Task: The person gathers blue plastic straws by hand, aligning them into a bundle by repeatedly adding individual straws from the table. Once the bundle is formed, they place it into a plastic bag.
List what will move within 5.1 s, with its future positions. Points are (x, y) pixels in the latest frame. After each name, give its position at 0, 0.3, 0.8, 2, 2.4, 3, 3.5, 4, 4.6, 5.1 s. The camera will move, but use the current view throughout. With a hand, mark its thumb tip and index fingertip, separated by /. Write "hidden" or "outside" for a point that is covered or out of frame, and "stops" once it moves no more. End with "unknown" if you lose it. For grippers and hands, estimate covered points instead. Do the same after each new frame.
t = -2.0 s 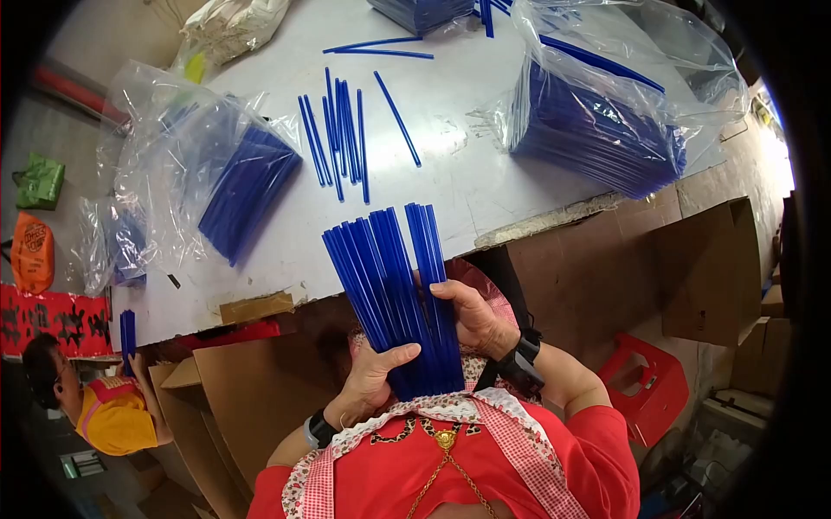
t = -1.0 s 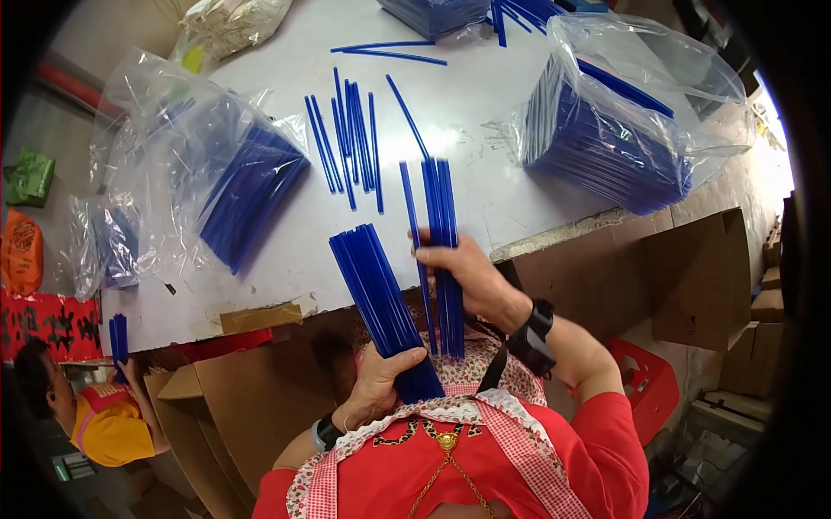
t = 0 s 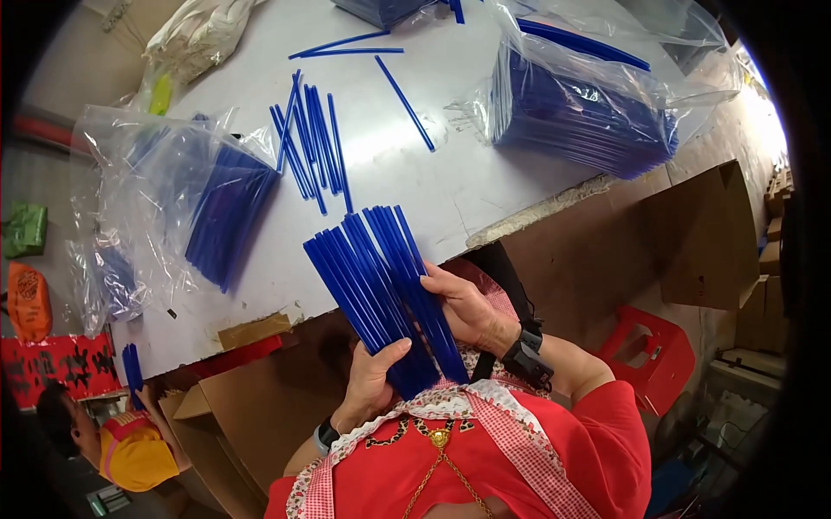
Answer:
bundle of blue plastic straws: (387, 301) (388, 304) (388, 306) (397, 302) (397, 303) (400, 302) (400, 302) (399, 298) (391, 301) (405, 294)
left hand: (411, 341)/(408, 321) (404, 343)/(403, 321) (399, 341)/(400, 320) (391, 347)/(397, 326) (390, 350)/(400, 328) (403, 349)/(400, 324) (409, 351)/(398, 321) (408, 347)/(400, 320) (411, 351)/(396, 319) (448, 359)/(437, 315)
right hand: (423, 276)/(392, 264) (428, 272)/(404, 250) (433, 278)/(406, 255) (423, 304)/(401, 277) (427, 304)/(403, 277) (429, 306)/(409, 280) (430, 305)/(409, 281) (419, 306)/(402, 282) (417, 301)/(401, 265) (397, 327)/(418, 247)

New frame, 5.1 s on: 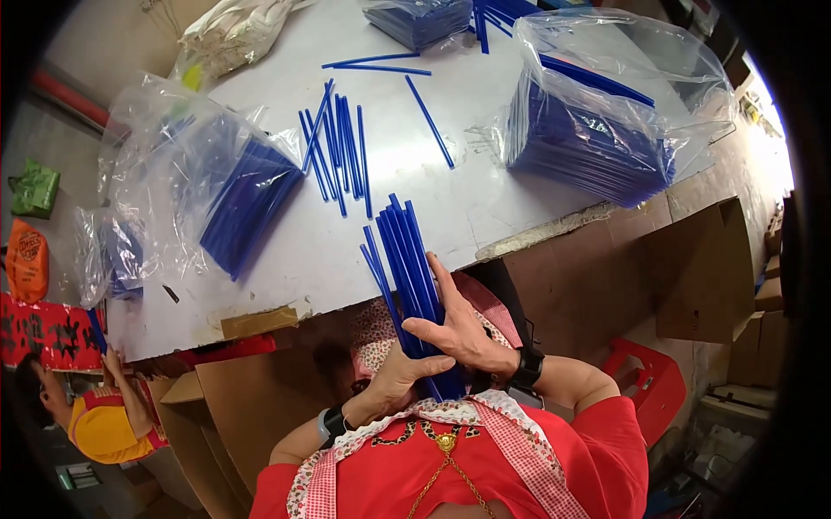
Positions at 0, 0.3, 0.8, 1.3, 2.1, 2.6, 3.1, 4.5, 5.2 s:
bundle of blue plastic straws: (415, 296) (432, 301) (412, 296) (397, 306) (393, 310) (394, 311) (396, 313) (400, 312) (416, 302)
left hand: (451, 361)/(442, 320) (450, 382)/(460, 334) (412, 348)/(415, 313) (408, 352)/(412, 322) (392, 362)/(396, 326) (391, 361)/(391, 326) (393, 364)/(392, 326) (396, 350)/(392, 329) (428, 365)/(438, 340)
right hand: (406, 324)/(432, 253) (450, 327)/(390, 274) (395, 306)/(394, 280) (420, 267)/(392, 267) (454, 257)/(401, 274) (445, 275)/(411, 274) (450, 270)/(412, 272) (453, 280)/(415, 274) (411, 325)/(383, 279)

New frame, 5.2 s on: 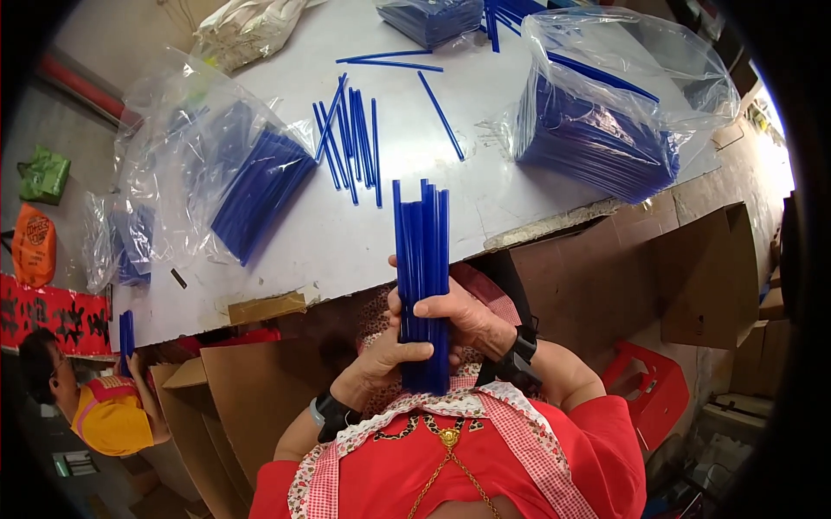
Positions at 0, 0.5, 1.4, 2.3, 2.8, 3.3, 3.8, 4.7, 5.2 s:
bundle of blue plastic straws: (423, 288) (410, 296) (407, 299) (400, 287) (405, 300) (407, 303) (403, 282) (407, 292) (411, 279)
left hand: (434, 352)/(444, 328) (410, 339)/(409, 322) (393, 343)/(399, 325) (420, 338)/(408, 309) (406, 345)/(406, 326) (398, 353)/(403, 329) (433, 336)/(425, 308) (372, 307)/(412, 329) (434, 344)/(434, 324)
right hand: (418, 308)/(391, 265) (428, 276)/(404, 265) (443, 274)/(415, 272) (401, 281)/(392, 268) (425, 275)/(398, 264) (431, 276)/(400, 264) (409, 269)/(419, 229) (430, 347)/(402, 304) (406, 269)/(393, 247)

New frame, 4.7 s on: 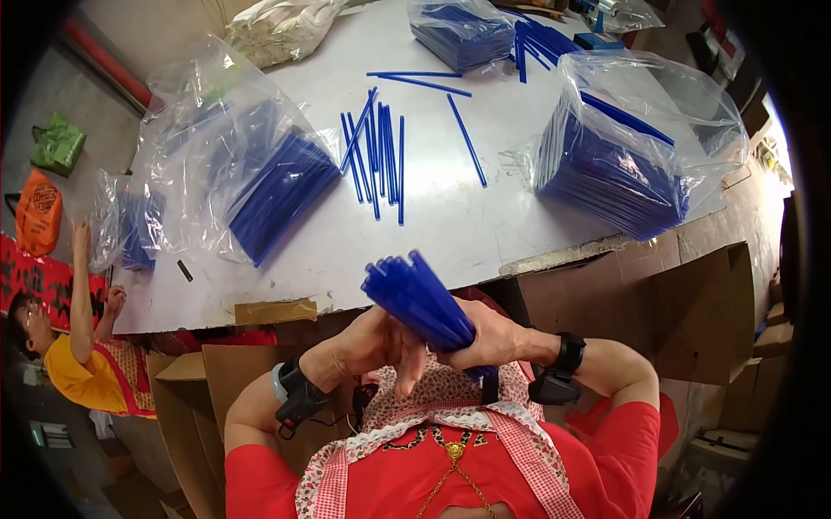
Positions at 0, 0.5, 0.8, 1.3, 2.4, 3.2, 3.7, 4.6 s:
bundle of blue plastic straws: (426, 309) (427, 297) (416, 305) (415, 311) (411, 317) (414, 313) (413, 315) (420, 297)
left hand: (393, 321)/(428, 346) (444, 362)/(444, 343) (437, 364)/(440, 345) (431, 371)/(429, 348) (423, 376)/(411, 345) (418, 373)/(414, 346) (418, 373)/(411, 348) (441, 373)/(438, 340)
right hand: (443, 364)/(419, 321) (426, 287)/(413, 265) (435, 295)/(417, 273) (442, 301)/(414, 281) (426, 304)/(410, 284) (453, 289)/(423, 277) (451, 292)/(419, 274) (421, 306)/(401, 282)

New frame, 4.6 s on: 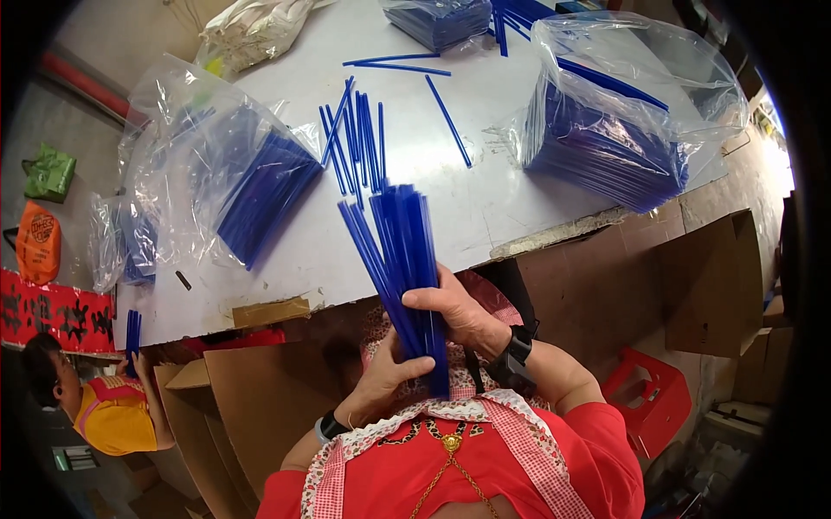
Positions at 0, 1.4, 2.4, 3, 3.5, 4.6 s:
bundle of blue plastic straws: (408, 288) (393, 304) (395, 307) (335, 293) (399, 291) (410, 307)
single blue plastic straw: hidden hidden hidden (369, 134) (337, 135) (337, 135)
left hand: (435, 364)/(433, 330) (405, 359)/(404, 337) (407, 358)/(402, 339) (386, 342)/(385, 329) (420, 349)/(409, 324) (397, 355)/(403, 336)
right hand: (405, 299)/(387, 274) (425, 297)/(398, 279) (406, 299)/(399, 281) (405, 178)/(403, 171) (403, 280)/(398, 260) (446, 263)/(408, 271)

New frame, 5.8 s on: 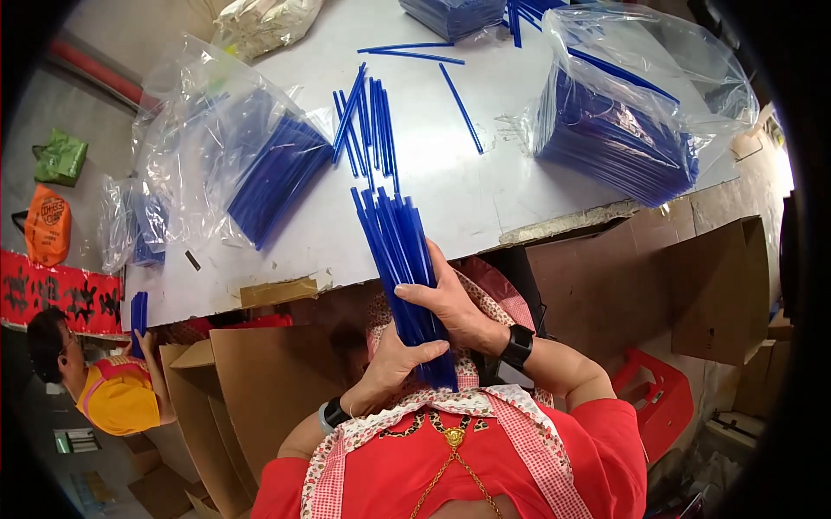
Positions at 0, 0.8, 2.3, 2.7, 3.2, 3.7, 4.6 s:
bundle of blue plastic straws: (409, 285) (400, 287) (399, 293) (401, 293) (421, 291) (408, 285) (427, 289)
left hand: (445, 342)/(437, 313) (418, 340)/(424, 318) (406, 343)/(409, 322) (401, 342)/(406, 324) (439, 354)/(436, 327) (421, 336)/(419, 312) (449, 348)/(446, 314)
right hand: (409, 274)/(408, 238) (416, 271)/(397, 250) (435, 255)/(405, 247) (438, 260)/(410, 248) (415, 289)/(386, 267) (413, 269)/(395, 259) (427, 287)/(395, 269)

